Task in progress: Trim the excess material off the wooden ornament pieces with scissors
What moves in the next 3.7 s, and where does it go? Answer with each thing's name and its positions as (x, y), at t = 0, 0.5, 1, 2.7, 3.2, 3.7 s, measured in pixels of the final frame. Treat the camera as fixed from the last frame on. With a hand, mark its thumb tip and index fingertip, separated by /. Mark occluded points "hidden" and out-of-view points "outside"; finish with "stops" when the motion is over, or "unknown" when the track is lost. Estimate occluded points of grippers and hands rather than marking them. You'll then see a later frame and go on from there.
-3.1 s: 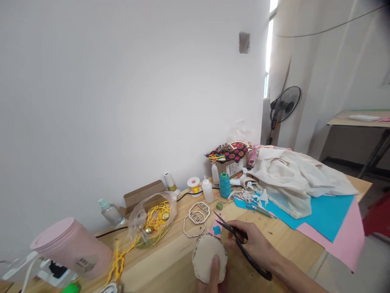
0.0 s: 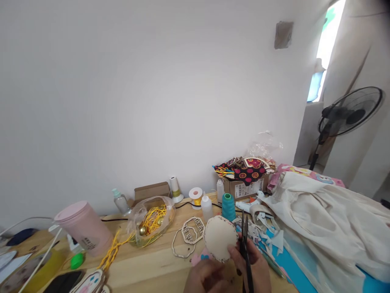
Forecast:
black scissors: (245, 248) (237, 258) (237, 265) (253, 253) stops
round wooden ornament with white fabric backing: (221, 238) (212, 248) (213, 252) (228, 241) (229, 237) (231, 238)
right hand: (229, 246)/(231, 235) (225, 254)/(226, 241) (222, 257)/(226, 243) (237, 248)/(242, 237) (237, 243)/(244, 237) (238, 244)/(244, 237)

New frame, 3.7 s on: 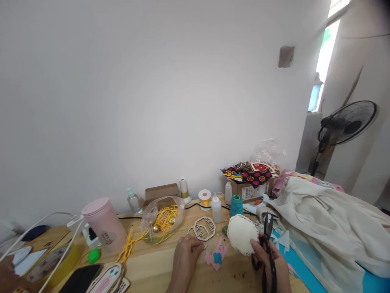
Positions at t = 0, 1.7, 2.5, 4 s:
black scissors: (267, 245) (275, 251) (281, 253) (338, 269)
round wooden ornament with white fabric backing: (243, 234) (251, 234) (255, 237) (300, 237)
left hand: (203, 244)/(206, 246) (248, 286)/(257, 283) (218, 251)/(223, 254) outside/(278, 288)
right hand: (251, 238)/(255, 233) (259, 241)/(264, 235) (265, 242)/(269, 237) (309, 249)/(319, 243)

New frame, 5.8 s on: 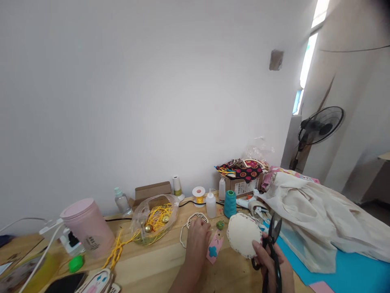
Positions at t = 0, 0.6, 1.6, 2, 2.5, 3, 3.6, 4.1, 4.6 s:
black scissors: (271, 245) (291, 248) (301, 255) (297, 253) (302, 254) stops
round wooden ornament with white fabric backing: (245, 235) (261, 235) (270, 240) stops
right hand: (254, 240)/(258, 233) (271, 241)/(274, 235) (281, 246)/(284, 240) (278, 245)/(282, 239) (281, 247)/(284, 240) stops

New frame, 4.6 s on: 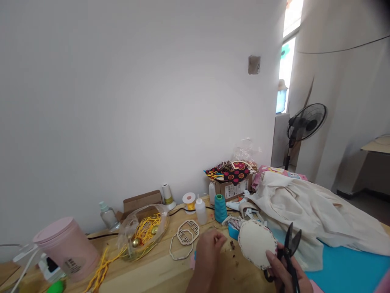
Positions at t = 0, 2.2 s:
black scissors: (287, 256) outside
right hand: (267, 251)/(270, 243) outside/(199, 291)

